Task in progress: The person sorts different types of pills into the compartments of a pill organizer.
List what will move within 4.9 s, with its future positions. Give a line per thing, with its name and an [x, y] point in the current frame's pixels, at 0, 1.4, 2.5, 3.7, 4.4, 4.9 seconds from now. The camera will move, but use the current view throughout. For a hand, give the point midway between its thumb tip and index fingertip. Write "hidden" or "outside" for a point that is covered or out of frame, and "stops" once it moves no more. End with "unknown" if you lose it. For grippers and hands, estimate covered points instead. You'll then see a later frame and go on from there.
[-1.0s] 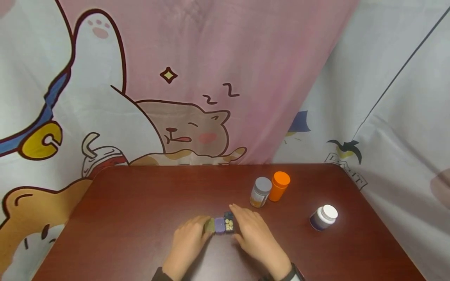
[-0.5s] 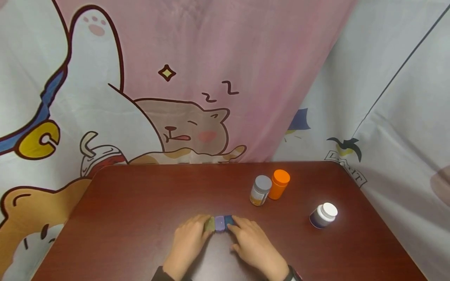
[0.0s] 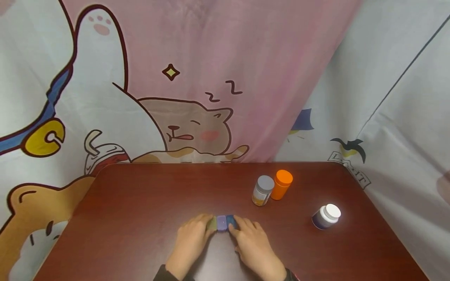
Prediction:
right hand: [230, 241] [221, 229] [219, 227] [221, 213] [222, 209] [260, 204]

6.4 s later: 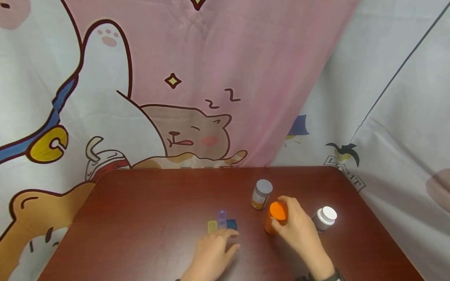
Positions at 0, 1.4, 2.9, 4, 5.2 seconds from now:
orange pill bottle: [274, 222] [241, 258] stops
orange bottle cap: [278, 210] [245, 253] [246, 250] [245, 250] [244, 254]
left hand: [239, 242] [250, 264] stops
right hand: [276, 211] [237, 256] [240, 251] [247, 256] [235, 255]

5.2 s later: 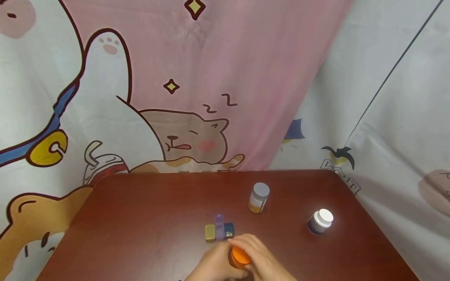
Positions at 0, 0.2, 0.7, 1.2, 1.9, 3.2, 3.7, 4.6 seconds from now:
orange pill bottle: [238, 261] [238, 261] [241, 258] [242, 259] [241, 260] [239, 223] [235, 223] [233, 224]
orange bottle cap: [241, 254] [241, 254] [267, 247] [295, 267] [310, 262] stops
left hand: [246, 269] [246, 268] [247, 267] [240, 257] [210, 231] [212, 236] stops
right hand: [233, 256] [234, 254] [259, 249] [294, 274] [308, 269] [238, 227] [232, 224] [232, 225]

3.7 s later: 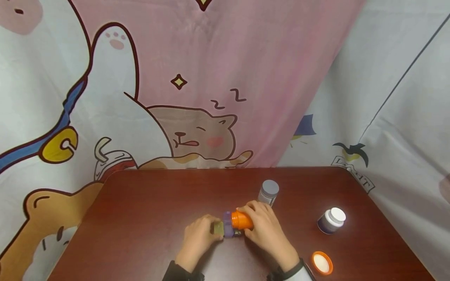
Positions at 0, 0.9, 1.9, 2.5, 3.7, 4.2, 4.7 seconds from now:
orange pill bottle: [243, 221] [242, 222] [246, 223] [256, 236] [247, 259] stops
left hand: [220, 233] [222, 232] [222, 232] [221, 232] [222, 231] [218, 223] [242, 253]
right hand: [241, 222] [241, 223] [246, 225] [254, 239] [245, 263] [250, 266] [264, 262]

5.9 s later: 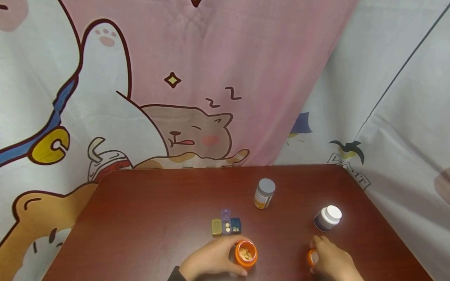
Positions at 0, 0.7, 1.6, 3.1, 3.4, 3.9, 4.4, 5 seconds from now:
orange bottle cap: [314, 258] [295, 243] hidden [248, 250] stops
right hand: [314, 264] [291, 245] unknown

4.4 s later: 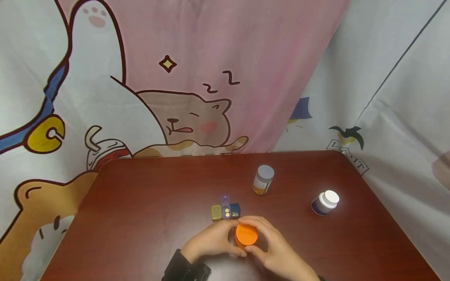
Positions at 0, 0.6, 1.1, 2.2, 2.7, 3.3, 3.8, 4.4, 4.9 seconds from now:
right hand: [242, 237] [239, 235] [248, 232] [244, 241] [237, 240] [246, 236] [238, 240] [232, 240] [249, 230]

